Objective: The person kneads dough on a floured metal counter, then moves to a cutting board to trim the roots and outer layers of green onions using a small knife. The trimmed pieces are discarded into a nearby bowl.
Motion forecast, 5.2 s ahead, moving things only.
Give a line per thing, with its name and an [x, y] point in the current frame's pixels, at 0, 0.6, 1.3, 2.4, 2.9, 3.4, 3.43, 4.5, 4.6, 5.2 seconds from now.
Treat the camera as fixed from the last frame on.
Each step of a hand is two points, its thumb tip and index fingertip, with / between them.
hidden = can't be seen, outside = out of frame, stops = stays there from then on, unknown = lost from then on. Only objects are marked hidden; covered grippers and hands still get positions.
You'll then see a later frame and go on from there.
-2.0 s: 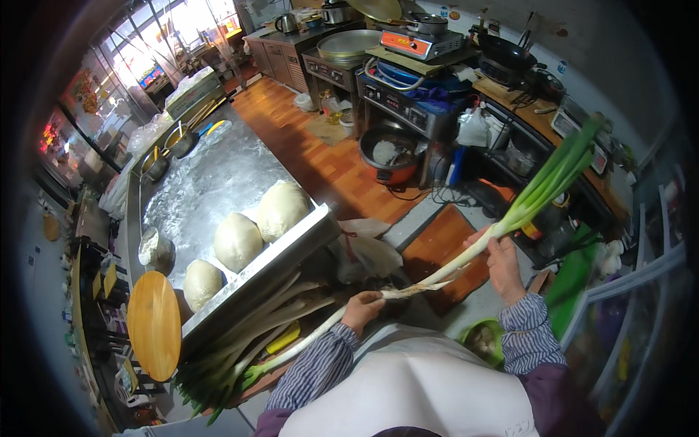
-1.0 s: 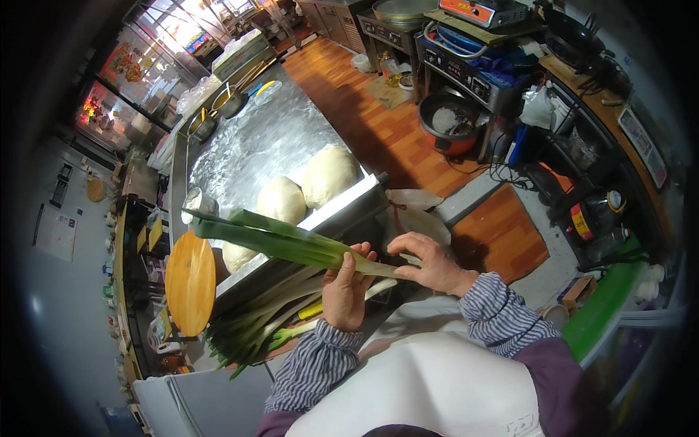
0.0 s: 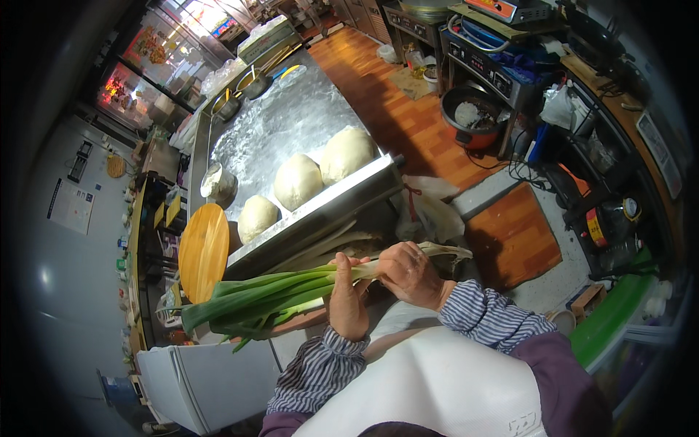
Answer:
long green onion: [352, 273] [345, 279] [329, 276] [332, 282] [336, 283] [343, 284] [342, 287] [316, 295] [314, 298] [302, 309]
pale papery onion skin: hidden hidden hidden hidden hidden hidden hidden [432, 273] [435, 274] [453, 279]
left hand: [340, 256]/[352, 259] [312, 256]/[334, 265] [269, 264]/[287, 269] [298, 262]/[314, 269] [307, 260]/[323, 265] [332, 264]/[344, 270] [328, 265]/[341, 272] [254, 290]/[271, 296] [251, 294]/[268, 299] [238, 302]/[252, 308]
right hand: [382, 274]/[379, 268] [395, 298]/[390, 299] [462, 282]/[458, 282] [378, 281]/[373, 277] [386, 270]/[383, 271] [406, 234]/[406, 235] [408, 232]/[407, 234] [456, 258]/[456, 258] [460, 259]/[460, 259] [482, 274]/[482, 276]

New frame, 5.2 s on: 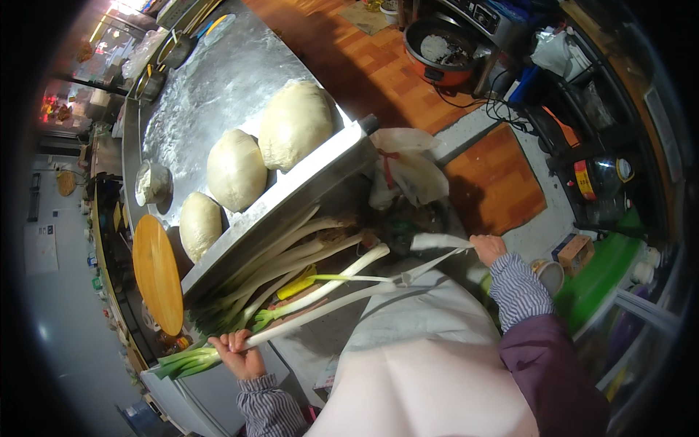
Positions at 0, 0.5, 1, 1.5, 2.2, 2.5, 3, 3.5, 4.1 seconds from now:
long green onion: [278, 329] [283, 327] [289, 323] [299, 325] [303, 335] [307, 342] [291, 329] [316, 347] [336, 359]
pale papery onion skin: [439, 243] [461, 234] [426, 222] stops
left hand: [208, 338]/[225, 344] [215, 327]/[233, 337] [226, 315]/[243, 325] [237, 312]/[247, 305] [246, 322]/[260, 330] [247, 331]/[263, 339] [241, 316]/[254, 319] [231, 316]/[242, 313] [237, 298]/[248, 299]
right hand: [474, 242]/[474, 244] [467, 241]/[469, 242] [427, 246]/[429, 233] [386, 291]/[385, 279] [419, 280]/[426, 282] [424, 296]/[427, 298] [390, 317]/[396, 314] [366, 295]/[371, 291] [372, 283]/[376, 283]

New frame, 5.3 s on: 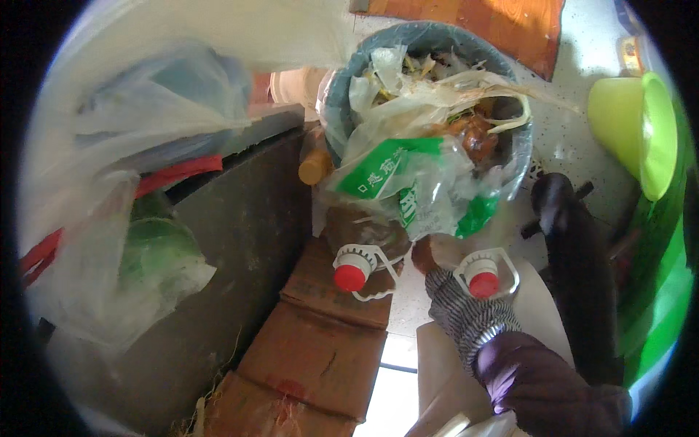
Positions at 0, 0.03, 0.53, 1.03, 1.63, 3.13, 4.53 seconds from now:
long green onion: [450, 427] [451, 428] [422, 429] [418, 425] hidden hidden hidden
right hand: [409, 246]/[415, 242] [410, 248]/[416, 245] [435, 305]/[436, 307] [620, 324]/[615, 319] unknown

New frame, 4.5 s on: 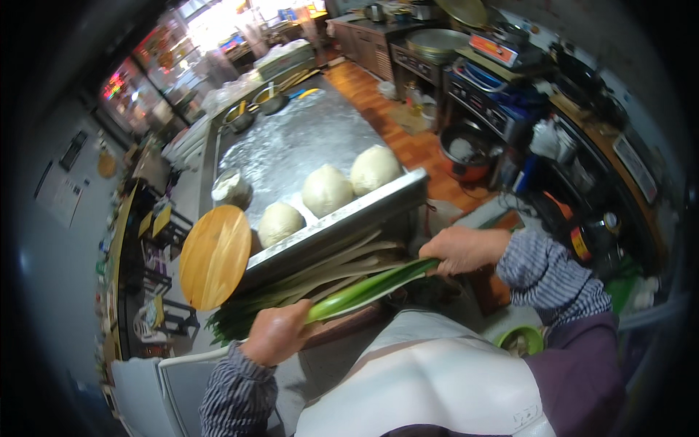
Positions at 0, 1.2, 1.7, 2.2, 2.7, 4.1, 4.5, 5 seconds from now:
long green onion: [317, 312] [323, 321] [325, 325] [330, 327] [335, 323] [309, 340] [292, 336] [288, 329]
green onion leaf tips: hidden hidden hidden hidden hidden hidden [491, 261] [453, 288]
left hand: [316, 325]/[305, 318] [322, 336]/[316, 347] [327, 337]/[322, 348] [327, 342]/[322, 354] [339, 337]/[329, 344] [303, 356]/[293, 360] [296, 351]/[292, 355] [289, 345]/[285, 348]
right hand: [433, 271]/[435, 266] [422, 293]/[417, 268] [424, 288]/[424, 278] [445, 317]/[444, 314] [422, 315]/[426, 320] [452, 277]/[454, 282] [504, 211]/[503, 222] [443, 286]/[444, 285]

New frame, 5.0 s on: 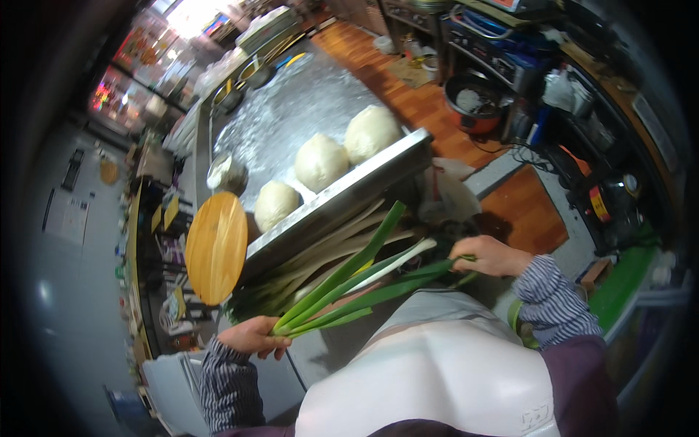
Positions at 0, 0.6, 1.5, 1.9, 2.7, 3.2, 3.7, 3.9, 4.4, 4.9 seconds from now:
long green onion: [286, 327] [311, 334] [406, 337] [443, 310] [392, 306] [433, 319] [467, 348] [481, 366] [470, 361] [480, 358]
green onion leaf tips: [465, 268] [523, 237] hidden hidden [532, 264] [534, 214] [507, 220] [505, 237] [506, 237] [507, 222]
left hand: [290, 341]/[287, 344] [315, 348]/[314, 350] [414, 345]/[416, 346] [449, 322]/[441, 328] [401, 315]/[392, 314] [444, 326]/[438, 328] [482, 348]/[479, 351] [494, 363]/[493, 365] [484, 355]/[481, 359] [497, 345]/[495, 353]
right hand: [454, 267]/[456, 265] [544, 205]/[535, 217] [490, 312]/[495, 313] [506, 319]/[505, 323] [533, 271]/[530, 263] [532, 211]/[532, 213] [508, 214]/[509, 214] [504, 232]/[505, 232] [507, 234]/[508, 235] [509, 220]/[509, 220]

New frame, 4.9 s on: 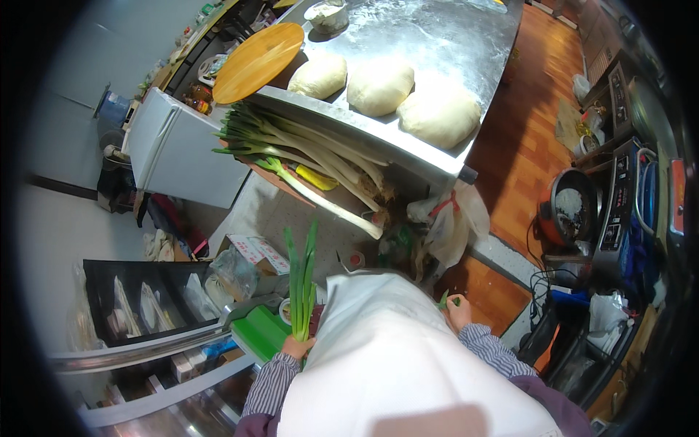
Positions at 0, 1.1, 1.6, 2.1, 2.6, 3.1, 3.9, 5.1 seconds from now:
long green onion: [300, 330] [287, 316] [261, 285] [211, 235] [600, 267] outside hidden hidden
green onion leaf tips: [446, 300] [437, 288] hidden hidden hidden hidden hidden hidden
left hand: [316, 340]/[311, 342] [304, 324]/[301, 327] [279, 290]/[276, 290] [192, 223]/[207, 205] [287, 257]/[299, 248] [401, 286]/[408, 289] [519, 311]/[519, 307] [330, 225]/[329, 223]
right hand: [448, 302]/[449, 301] [433, 288]/[436, 283] [388, 284]/[398, 274] [313, 280]/[308, 267] [518, 369]/[524, 363] outside/[575, 434] outside [610, 377]/[617, 372]

